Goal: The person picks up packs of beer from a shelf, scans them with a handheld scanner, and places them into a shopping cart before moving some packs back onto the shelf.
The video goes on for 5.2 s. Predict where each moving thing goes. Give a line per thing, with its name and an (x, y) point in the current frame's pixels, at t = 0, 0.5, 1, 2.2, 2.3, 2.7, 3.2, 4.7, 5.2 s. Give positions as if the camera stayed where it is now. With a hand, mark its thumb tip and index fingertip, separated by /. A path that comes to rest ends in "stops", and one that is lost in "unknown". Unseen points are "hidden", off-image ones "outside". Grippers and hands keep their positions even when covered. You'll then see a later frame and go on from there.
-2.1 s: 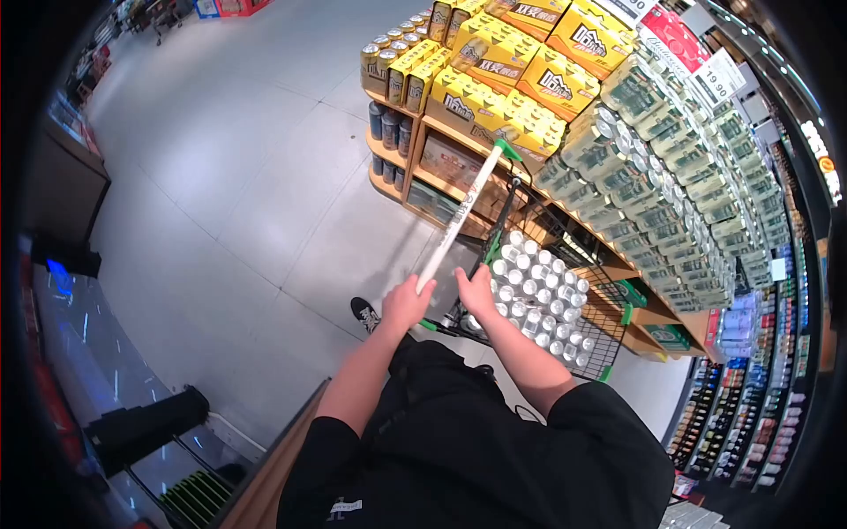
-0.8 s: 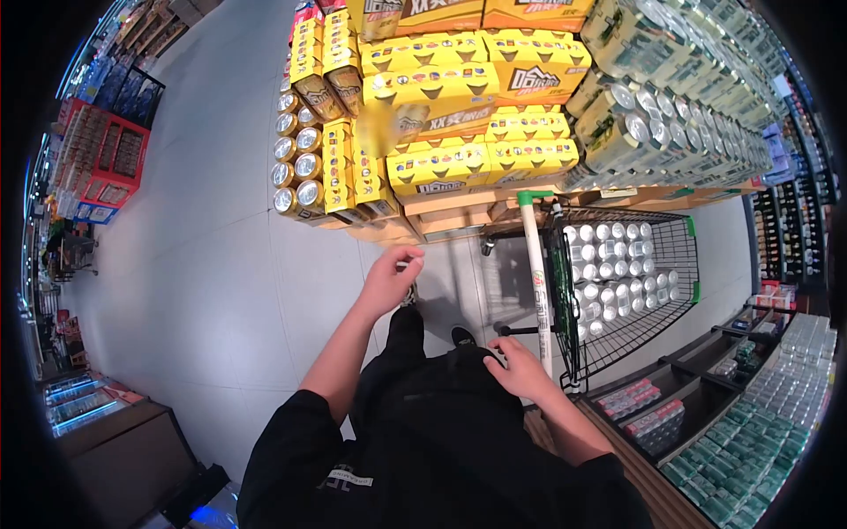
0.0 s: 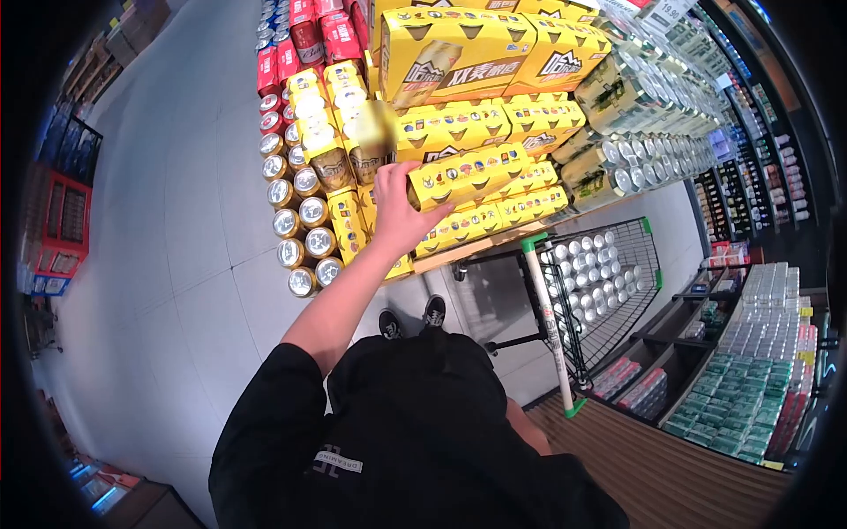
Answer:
yellow Harbin beer pack: (470, 177) (476, 205) (442, 216) (394, 249) (393, 249) (392, 247) (397, 249) (572, 281) (595, 280)
black handheld barcode scanner: hidden hidden (493, 314) (492, 298) (502, 291) (491, 284) (495, 282) hidden hidden
left hand: (443, 207)/(414, 164) (460, 239)/(451, 200) (407, 235)/(394, 213) (352, 223)/(370, 224) (350, 222)/(369, 224) (350, 220)/(370, 223) (351, 220)/(369, 222) (575, 239)/(567, 242) (612, 260)/(601, 248)
right hand: (475, 363)/(489, 368) (485, 340)/(499, 344) (486, 325)/(496, 326) (493, 307)/(500, 307) (505, 310)/(511, 301) (510, 316)/(500, 284) (505, 311)/(506, 294) (620, 285)/(612, 277) (621, 291)/(606, 294)

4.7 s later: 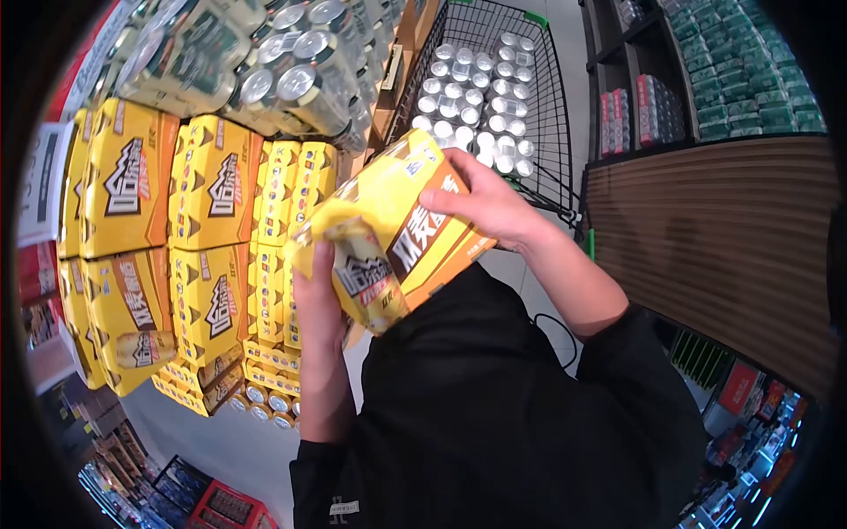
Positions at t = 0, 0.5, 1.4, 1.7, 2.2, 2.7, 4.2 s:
yellow Harbin beer pack: (393, 231) (464, 120) (440, 144) (442, 139) (439, 140) (427, 141) (427, 141)
yellow Harbin beer pack: (212, 302) (212, 302) (212, 302) (212, 302) (212, 302) (212, 302) (234, 289)
left hand: (317, 242)/(332, 227) (449, 90)/(430, 91) (421, 126)/(408, 121) (427, 131)/(409, 115) (421, 164)/(419, 154) (261, 320)/(248, 320) (244, 353)/(204, 351)
right hand: (420, 195)/(423, 167) (497, 98)/(494, 112) (463, 127)/(467, 131) (460, 126)/(466, 130) (465, 138)/(478, 140) (495, 273)/(518, 281) (247, 276)/(221, 247)

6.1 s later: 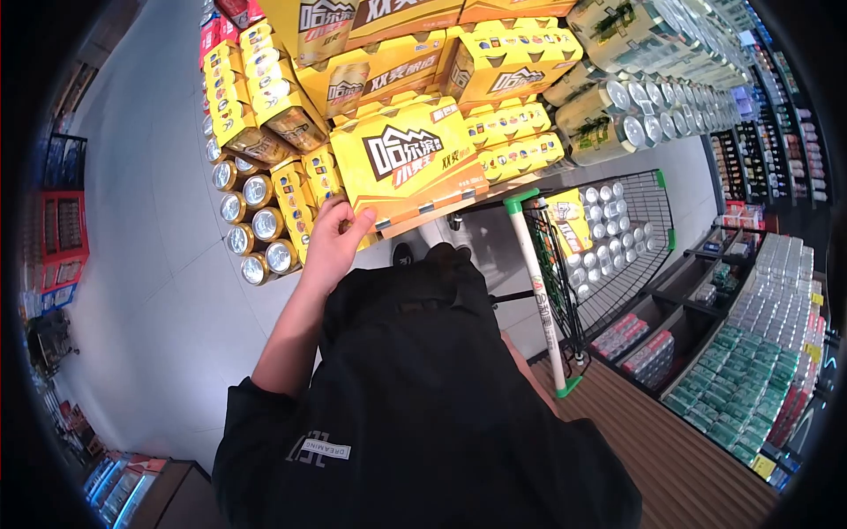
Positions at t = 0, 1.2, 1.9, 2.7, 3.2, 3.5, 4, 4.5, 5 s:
yellow Harbin beer pack: (408, 161) (413, 162) (411, 165) (409, 162) (396, 168) (405, 190) (588, 272) (595, 288) (581, 287)
left hand: (372, 214)/(358, 226) (363, 196)/(369, 196) (359, 198)/(365, 200) (368, 211)/(358, 231) (355, 186)/(360, 184) (344, 227)/(347, 208) (578, 253)/(577, 241) (604, 262)/(599, 263) (587, 268)/(581, 268)
right hand: (486, 320)/(493, 325) (449, 291)/(450, 267) (454, 292)/(456, 264) (470, 148)/(484, 137) (429, 143)/(450, 128) (456, 188)/(478, 149) (623, 293)/(628, 284) (620, 296)/(608, 305) (600, 296)/(595, 300)

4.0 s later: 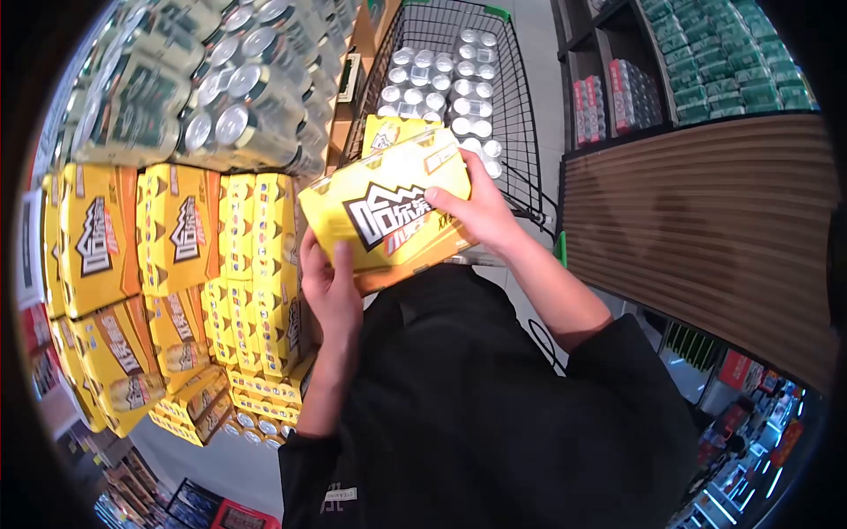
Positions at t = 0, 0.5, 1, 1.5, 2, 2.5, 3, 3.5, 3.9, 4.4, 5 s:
yellow Harbin beer pack: (393, 212) (481, 144) (478, 153) (474, 153) (478, 143) (468, 151) stops
yellow Harbin beer pack: (179, 227) (179, 227) (179, 227) (179, 227) (179, 227) (179, 227) (172, 229) (175, 221) (178, 231) (201, 286) (229, 312)
left hand: (342, 243)/(338, 227) (450, 127)/(452, 130) (455, 142)/(454, 146) (441, 151)/(434, 157) (450, 144)/(439, 143) (351, 241)/(347, 225) (194, 292)/(181, 300) (188, 273)/(194, 278) (191, 277)/(193, 282) (200, 325)/(201, 328) (211, 352)/(215, 347)
right hand: (427, 191)/(445, 152) (504, 122)/(513, 136) (499, 139)/(504, 143) (493, 141)/(504, 142) (495, 140)/(506, 142) (502, 275)/(504, 275) (478, 278)/(489, 287) (464, 270)/(478, 267) (452, 268)/(468, 258) (455, 275)/(470, 260) (423, 286)/(431, 266)

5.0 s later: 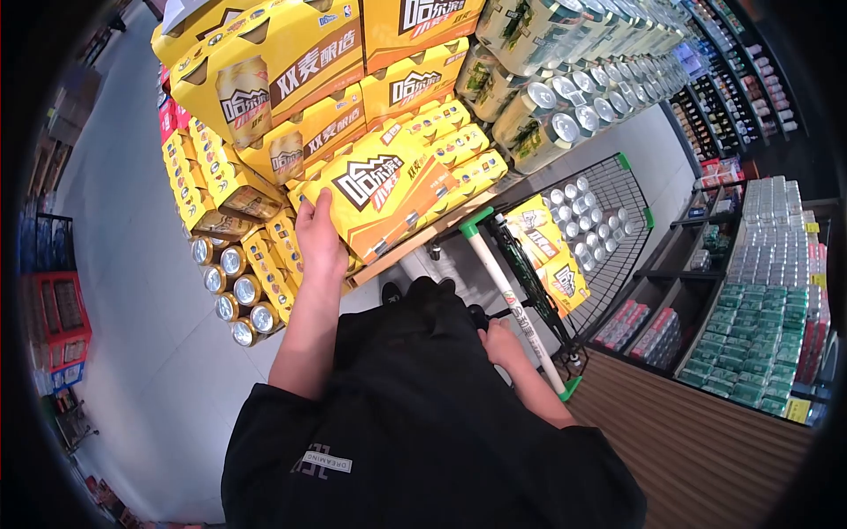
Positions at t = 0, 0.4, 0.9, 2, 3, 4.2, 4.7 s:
yellow Harbin beer pack: (375, 189) (374, 190) (370, 184) (372, 193) (467, 250) (586, 213) (574, 206)
black handheld barcode scanner: (478, 317) (454, 295) (424, 279) hidden hidden hidden hidden
left hand: (324, 190)/(329, 192) (317, 186)/(321, 183) (315, 183)/(320, 179) (323, 189)/(331, 193) (420, 222)/(422, 213) (578, 196)/(575, 200) (570, 193)/(566, 198)
right hand: (480, 332)/(493, 325) (485, 340)/(475, 303) (423, 313)/(425, 284) (441, 239)/(449, 244) (533, 245)/(531, 248) (607, 203)/(605, 195) (595, 194)/(590, 186)

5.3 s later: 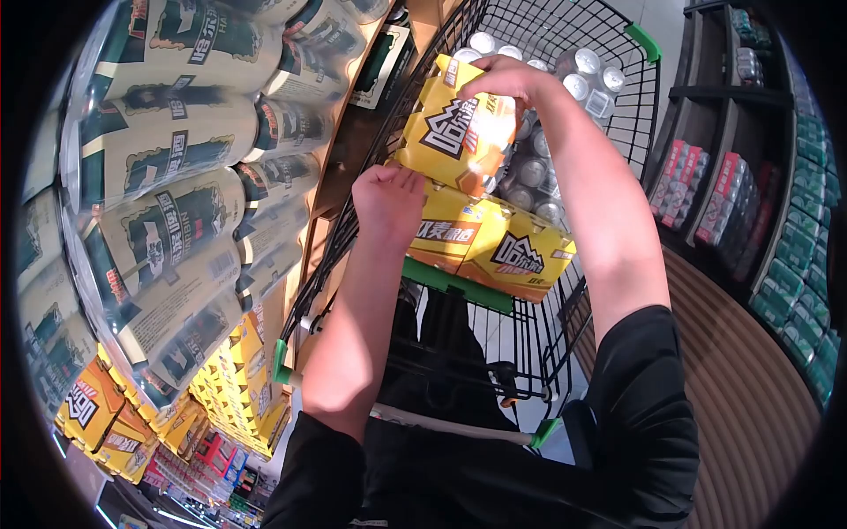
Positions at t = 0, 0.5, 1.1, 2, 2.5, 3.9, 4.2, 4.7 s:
yellow Harbin beer pack: hidden hidden (230, 432) (239, 428) (240, 433) (230, 452) stops
left hand: (393, 167)/(408, 155) (366, 331)/(383, 306) (245, 447)/(232, 441) (260, 426)/(231, 426) (259, 435)/(229, 436) (219, 449)/(225, 447) (230, 461)/(231, 456) (243, 464)/(255, 463)
right hand: (462, 98)/(462, 79) (467, 100)/(481, 73) (399, 479)/(402, 454) (238, 412)/(221, 408) (253, 417)/(220, 409) (207, 439)/(199, 413) (234, 437)/(236, 432) (384, 389)/(403, 377)

